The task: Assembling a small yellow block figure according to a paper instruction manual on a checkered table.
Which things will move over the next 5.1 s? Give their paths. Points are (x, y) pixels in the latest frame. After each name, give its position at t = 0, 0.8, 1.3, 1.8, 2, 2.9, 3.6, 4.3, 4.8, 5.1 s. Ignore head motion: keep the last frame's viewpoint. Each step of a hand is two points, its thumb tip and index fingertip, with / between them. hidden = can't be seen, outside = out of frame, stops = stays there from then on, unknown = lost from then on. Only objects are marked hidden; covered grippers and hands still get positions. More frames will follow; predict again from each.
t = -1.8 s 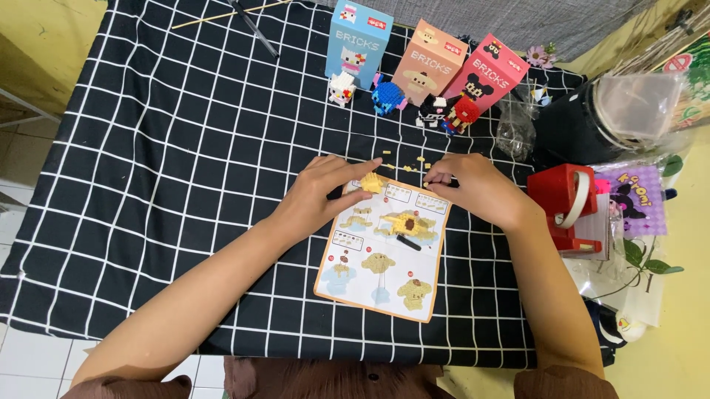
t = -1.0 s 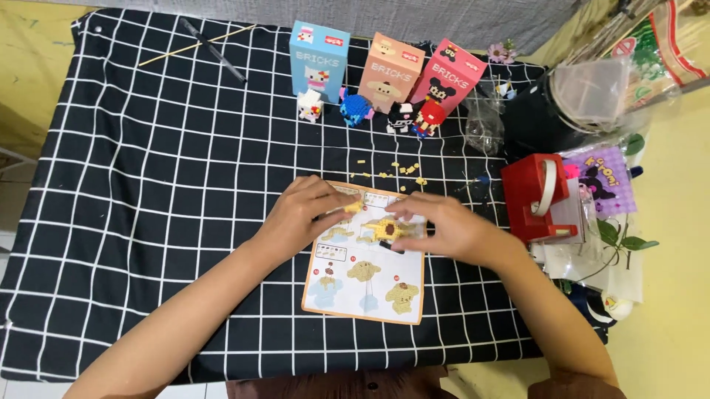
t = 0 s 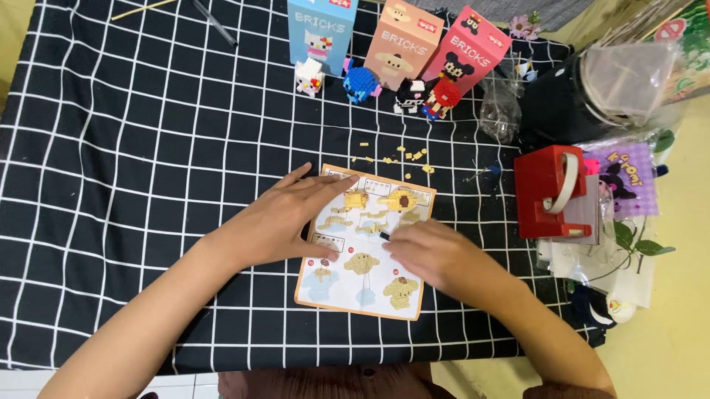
yellow block figure body: (355, 199) (355, 199) (355, 199) (355, 199) (355, 199) (353, 199) (349, 199) (346, 198) (378, 180) (377, 199)
yellow block dog head with brown hat: (402, 201) (402, 201) (402, 201) (398, 185) (400, 188) (398, 197) (401, 191) (413, 180) (415, 176) (401, 195)
small black brick tool: (387, 236) (405, 202) (407, 199) (415, 212) stops
left hand: (337, 261)/(354, 184) (319, 285)/(346, 178) (317, 289)/(345, 180) (348, 233)/(351, 174) (352, 221)/(352, 177) (356, 213)/(351, 186) (348, 206)/(354, 189) (343, 206)/(351, 198) (382, 193)/(382, 174) (374, 203)/(378, 177)
right hand: (399, 258)/(387, 252) (426, 222)/(406, 210) (419, 212)/(408, 205) (397, 206)/(398, 171) (396, 205)/(398, 175) (392, 208)/(392, 184) (396, 203)/(397, 176) (424, 189)/(416, 166) (423, 187)/(413, 165) (396, 211)/(399, 183)

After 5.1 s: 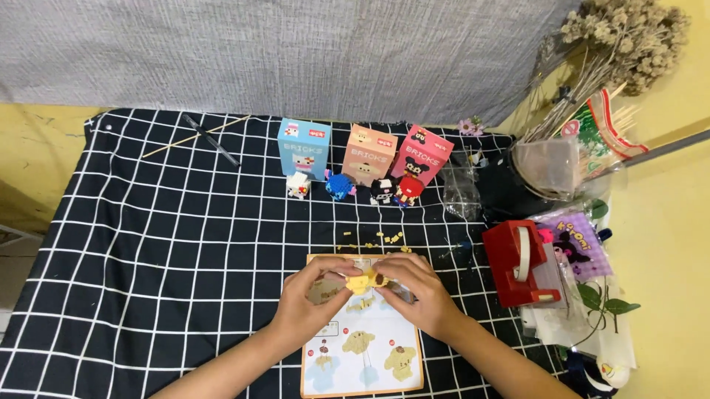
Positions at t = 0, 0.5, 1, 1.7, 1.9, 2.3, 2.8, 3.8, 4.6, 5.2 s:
yellow block figure body: (357, 284) (368, 296) (374, 292) (379, 304) (380, 306) (374, 297) (377, 304) (379, 300) (376, 303) (374, 286)
left hand: (352, 289)/(352, 266) (362, 299)/(367, 284) (372, 309)/(379, 275) (373, 316)/(379, 297) (373, 316)/(379, 296) (375, 317)/(376, 281) (374, 324)/(377, 293) (369, 309)/(376, 288) (366, 310)/(371, 296) (361, 284)/(369, 275)
right hand: (376, 293)/(374, 268) (380, 301)/(377, 283) (383, 304)/(383, 280) (382, 315)/(384, 294) (382, 315)/(383, 293) (381, 307)/(380, 287) (379, 321)/(379, 293) (382, 316)/(384, 285) (388, 310)/(382, 294) (381, 306)/(378, 275)

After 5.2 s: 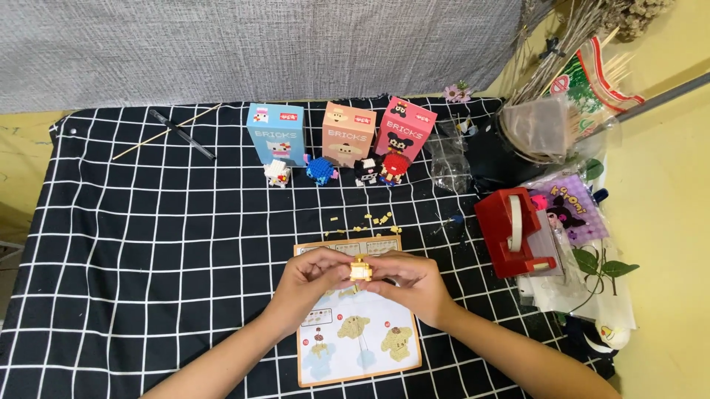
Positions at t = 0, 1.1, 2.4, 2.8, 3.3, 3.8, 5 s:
yellow block figure body: (361, 272) (324, 235) (328, 242) (329, 241) (327, 238) (327, 237) (336, 257)
left hand: (347, 271)/(355, 261) (319, 246)/(314, 228) (323, 252)/(322, 237) (322, 252)/(322, 236) (322, 248)/(320, 232) (322, 247)/(320, 230) (330, 269)/(333, 252)
right hand: (369, 291)/(364, 260) (372, 275)/(369, 257) (356, 124)/(347, 109) (348, 117)/(339, 108) (348, 119)/(338, 110) (350, 133)/(340, 117) (392, 265)/(382, 260)

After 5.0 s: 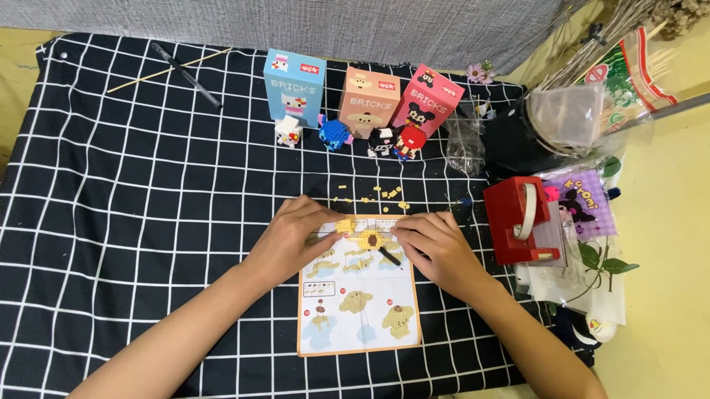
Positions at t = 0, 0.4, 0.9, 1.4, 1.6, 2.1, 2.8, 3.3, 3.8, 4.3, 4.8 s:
yellow block figure body: (346, 226) (347, 229) (355, 233) (355, 237) (354, 239) (349, 239) (353, 232) (351, 225) stops
yellow block dog head with brown hat: (371, 239) (371, 240) (388, 222) (391, 224) (386, 219) (355, 229) (362, 212) (358, 205) (360, 203) (361, 204) (366, 205)
left hand: (339, 237)/(344, 221) (343, 240)/(347, 219) (344, 246)/(347, 227) (345, 247)/(348, 235) (346, 248)/(349, 231) (346, 248)/(346, 195) (344, 243)/(342, 193) (341, 231)/(337, 192) (340, 226)/(334, 194) (346, 235)/(337, 203) (344, 236)/(342, 215)
right hand: (401, 241)/(392, 234) (378, 251)/(373, 222) (401, 230)/(398, 210) (408, 226)/(397, 211) (398, 227)/(392, 208) (363, 244)/(357, 225) (375, 224)/(369, 201) (371, 216)/(364, 193) (352, 241)/(363, 188) (358, 233)/(364, 192) (368, 234)/(370, 191)

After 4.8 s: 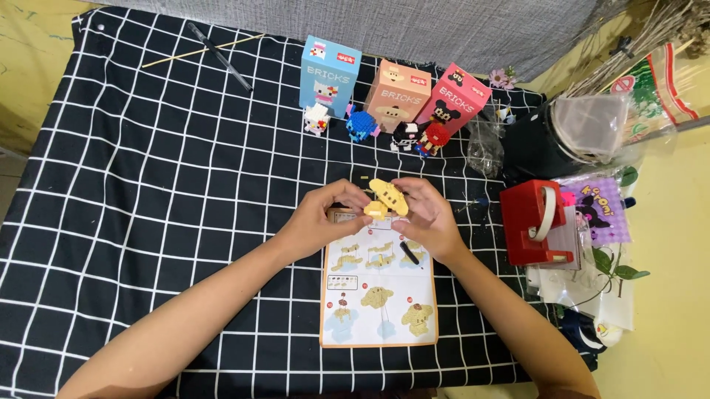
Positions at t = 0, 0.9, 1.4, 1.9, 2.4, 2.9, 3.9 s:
left hand: (370, 223)/(369, 203) (372, 229)/(366, 191) (372, 226)/(367, 190) (374, 223)/(366, 190) (374, 220)/(364, 193) (377, 225)/(368, 198) (372, 230)/(364, 174)
right hand: (390, 223)/(395, 182) (396, 221)/(392, 189) (395, 222)/(389, 190) (396, 223)/(391, 190) (378, 236)/(391, 188) stops

